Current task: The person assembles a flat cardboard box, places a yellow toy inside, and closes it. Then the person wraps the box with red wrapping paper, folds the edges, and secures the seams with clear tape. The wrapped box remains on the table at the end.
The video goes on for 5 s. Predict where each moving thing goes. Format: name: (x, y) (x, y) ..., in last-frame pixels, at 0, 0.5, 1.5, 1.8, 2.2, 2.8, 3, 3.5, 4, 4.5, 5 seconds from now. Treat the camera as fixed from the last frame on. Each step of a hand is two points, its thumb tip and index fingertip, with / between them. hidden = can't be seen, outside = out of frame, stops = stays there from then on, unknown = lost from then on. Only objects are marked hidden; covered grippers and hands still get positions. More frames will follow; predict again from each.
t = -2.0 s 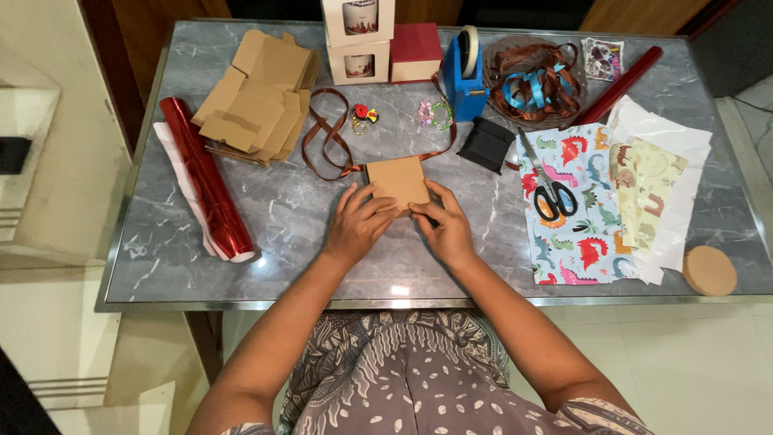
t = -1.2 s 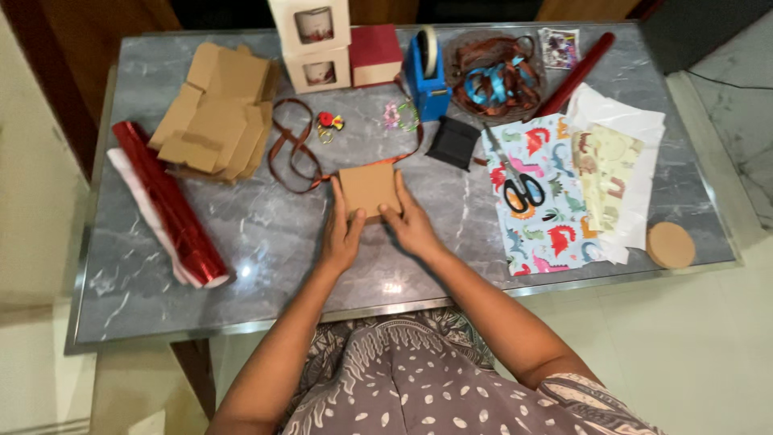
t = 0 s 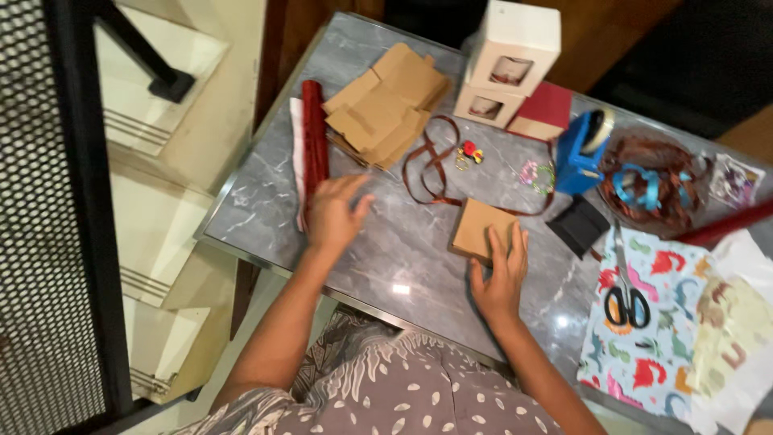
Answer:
red foil wrapping paper sheet: hidden hidden hidden hidden hidden (387, 172) (456, 160) (440, 196) (433, 204) (421, 219) (409, 192)
curled red foil paper with white edge: (312, 145) (315, 167) (315, 171) (309, 155) (304, 156) (323, 188) (316, 174) (320, 167) (346, 184) stops
rolled crinkled red foil paper: hidden hidden hidden hidden hidden (381, 170) (450, 158) (452, 180) (446, 187) (429, 144) (403, 100)
left hand: (370, 200)/(363, 178) (328, 200)/(303, 179) (316, 204)/(292, 182) (317, 202)/(292, 179) (315, 203)/(292, 179) (314, 205)/(297, 181) (313, 208)/(297, 182) (302, 191)/(295, 172) (423, 218)/(422, 202) (391, 226)/(367, 181) (380, 207)/(375, 194)
right hand: (474, 261)/(492, 229) (387, 254)/(379, 237) (361, 208)/(346, 187) (347, 239)/(348, 228) (348, 236)/(342, 226) (469, 180)/(469, 181) (540, 178)/(537, 176) (442, 269)/(448, 261) (429, 289)/(439, 273) (475, 262)/(479, 233) (451, 227)/(461, 200)

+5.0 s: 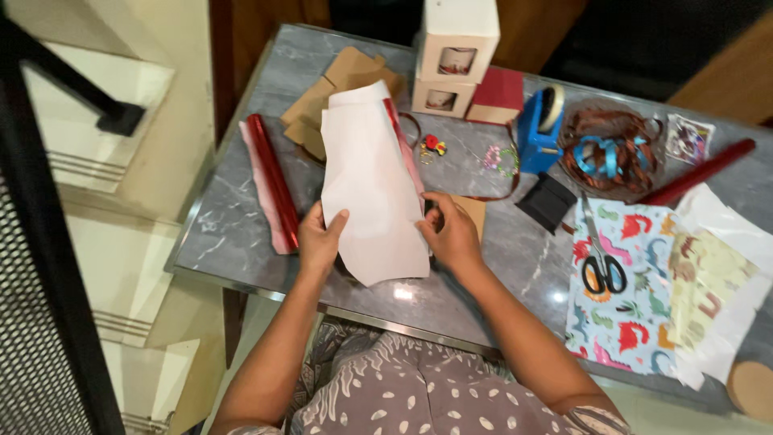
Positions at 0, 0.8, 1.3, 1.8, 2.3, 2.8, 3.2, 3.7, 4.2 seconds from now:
small brown cardboard box: (471, 215) (471, 215) (471, 215) (471, 215) (453, 217) (456, 256) (409, 282) (441, 253) (461, 254)
red foil wrapping paper sheet: (373, 193) (342, 177) (411, 215) (414, 225) (397, 221) (412, 222) (412, 199) (425, 216) (442, 218)
rolled crinkled red foil paper: (356, 99) (285, 151) (289, 165) (296, 166) stops
left hand: (346, 211)/(340, 198) (285, 165)/(272, 166) (296, 177)/(255, 127) (349, 188)/(345, 162) (400, 237)/(387, 203) (403, 243)/(402, 211) (415, 234)/(404, 204) (411, 256)/(410, 218) (419, 262)/(430, 237)
right hand: (419, 225)/(425, 196) (388, 178)/(396, 185) (448, 224)/(450, 230) (444, 240)/(448, 246) (449, 255)/(446, 200) (454, 298)/(450, 227) (407, 319)/(405, 248) (430, 288)/(445, 225) (449, 288)/(468, 225)

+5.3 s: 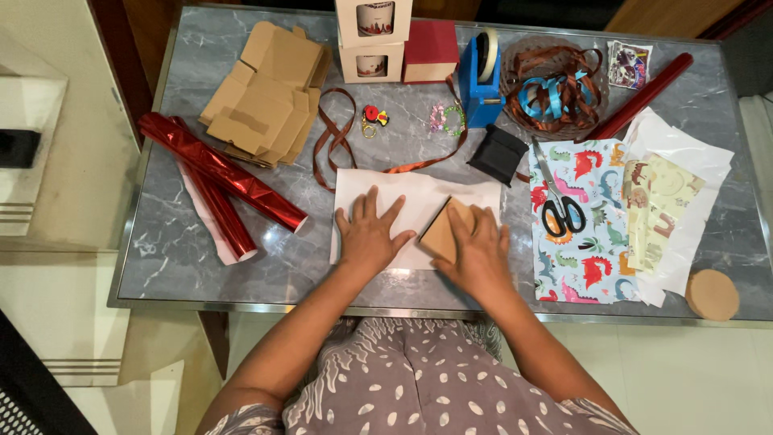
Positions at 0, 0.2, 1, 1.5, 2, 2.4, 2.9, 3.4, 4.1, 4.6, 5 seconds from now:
small brown cardboard box: (448, 231) (447, 220) (428, 229) (428, 229) (428, 229) (401, 232) (392, 236) (393, 237) (408, 232) stops
red foil wrapping paper sheet: (414, 217) (418, 219) (422, 220) (420, 225) (419, 225) (416, 229) (411, 228) (409, 229) stops
left hand: (412, 235)/(402, 197) (408, 232)/(404, 198) (392, 223)/(398, 188) (390, 220)/(391, 182) (372, 235)/(351, 197) (364, 237)/(362, 207) (359, 237)/(357, 209) (359, 237)/(357, 206) (375, 246)/(357, 206) (382, 249)/(347, 199) (354, 231)/(330, 197)
right hand: (434, 265)/(453, 207) (427, 247)/(456, 199) (466, 195)/(458, 181) (453, 211)/(459, 177) (484, 230)/(485, 204) (432, 229)/(427, 211) (422, 224)/(429, 190) (429, 236)/(419, 203) (419, 267)/(426, 217) (421, 265)/(435, 192) (419, 264)/(434, 190)

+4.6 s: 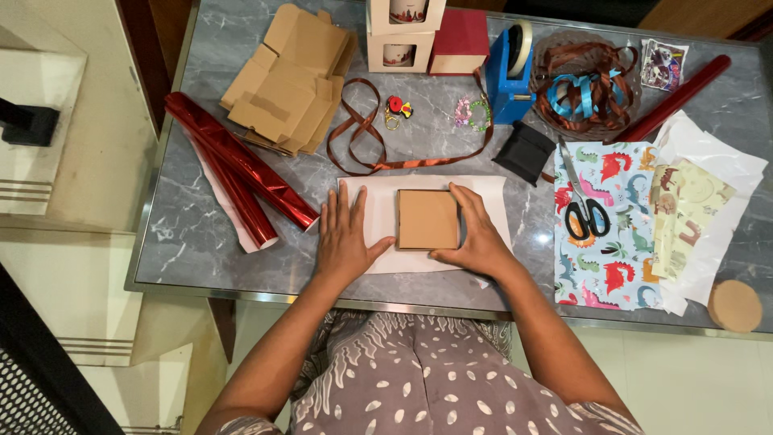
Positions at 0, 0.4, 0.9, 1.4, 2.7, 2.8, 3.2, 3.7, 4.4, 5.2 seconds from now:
red foil wrapping paper sheet: (419, 225) (420, 226) (419, 226) (416, 224) (432, 222) (432, 221) (442, 223) (439, 220) (445, 219) (447, 221)
left hand: (394, 240)/(360, 187) (366, 220)/(344, 185) (359, 221)/(353, 194) (358, 204)/(343, 174) (369, 212)/(365, 188) (369, 212)/(365, 188) (362, 204)/(375, 192) (414, 237)/(405, 199) (412, 247)/(412, 207) (404, 243)/(415, 208)
right hand: (432, 258)/(452, 184) (430, 257)/(451, 182) (428, 258)/(441, 189) (425, 258)/(421, 207) (413, 255)/(403, 216) (412, 254)/(404, 216) (414, 255)/(404, 218) (421, 251)/(415, 215) (425, 252)/(443, 185) (443, 241)/(468, 183)

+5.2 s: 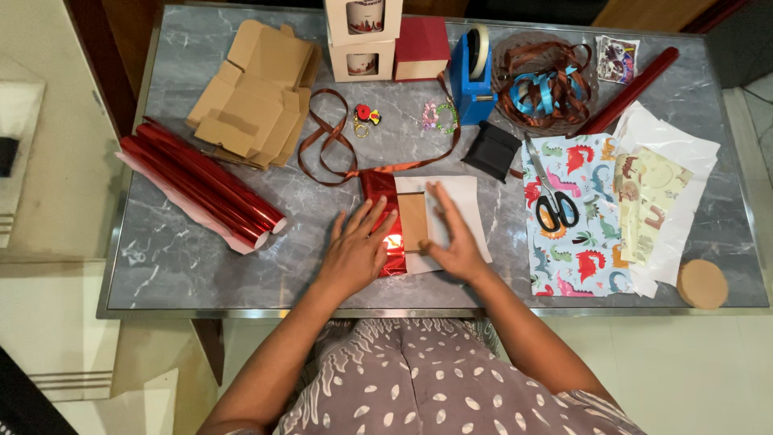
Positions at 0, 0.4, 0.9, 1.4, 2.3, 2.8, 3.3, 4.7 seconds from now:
red foil wrapping paper sheet: (423, 222) (428, 222) (428, 220) (430, 220) (399, 220) stops
left hand: (383, 248)/(391, 212) (386, 249)/(394, 211) (389, 249)/(395, 212) (390, 249)/(396, 211) (387, 248)/(395, 211) (389, 249)/(392, 219) (389, 246)/(389, 208) (382, 245)/(374, 197)
right hand: (421, 243)/(440, 184) (488, 223)/(506, 186) (463, 182)/(469, 163) (474, 217)/(480, 184) (411, 236)/(415, 181) (403, 223)/(401, 192) (403, 228)/(420, 210) (409, 235)/(413, 192)

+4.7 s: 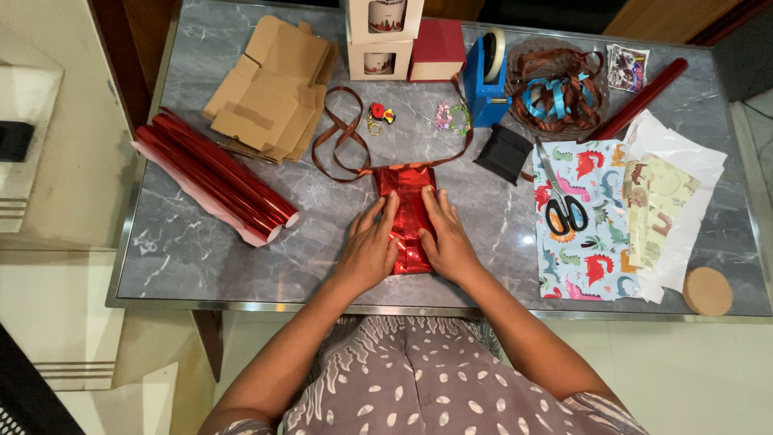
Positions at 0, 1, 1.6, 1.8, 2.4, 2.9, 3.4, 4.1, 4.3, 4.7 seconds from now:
left hand: (394, 241)/(388, 192) (398, 241)/(409, 222) (401, 231)/(398, 204) (403, 233)/(400, 205) (393, 223)/(394, 213) (391, 228)/(396, 217) (388, 230)/(399, 220) (391, 233)/(401, 223) stops
right hand: (421, 232)/(427, 189) (421, 232)/(424, 175) (420, 224)/(439, 174) (420, 224)/(438, 174) (420, 223)/(437, 196) (419, 229)/(419, 201) (418, 227)/(419, 200) (418, 223)/(415, 201) (442, 215)/(439, 197) (513, 145)/(509, 145)

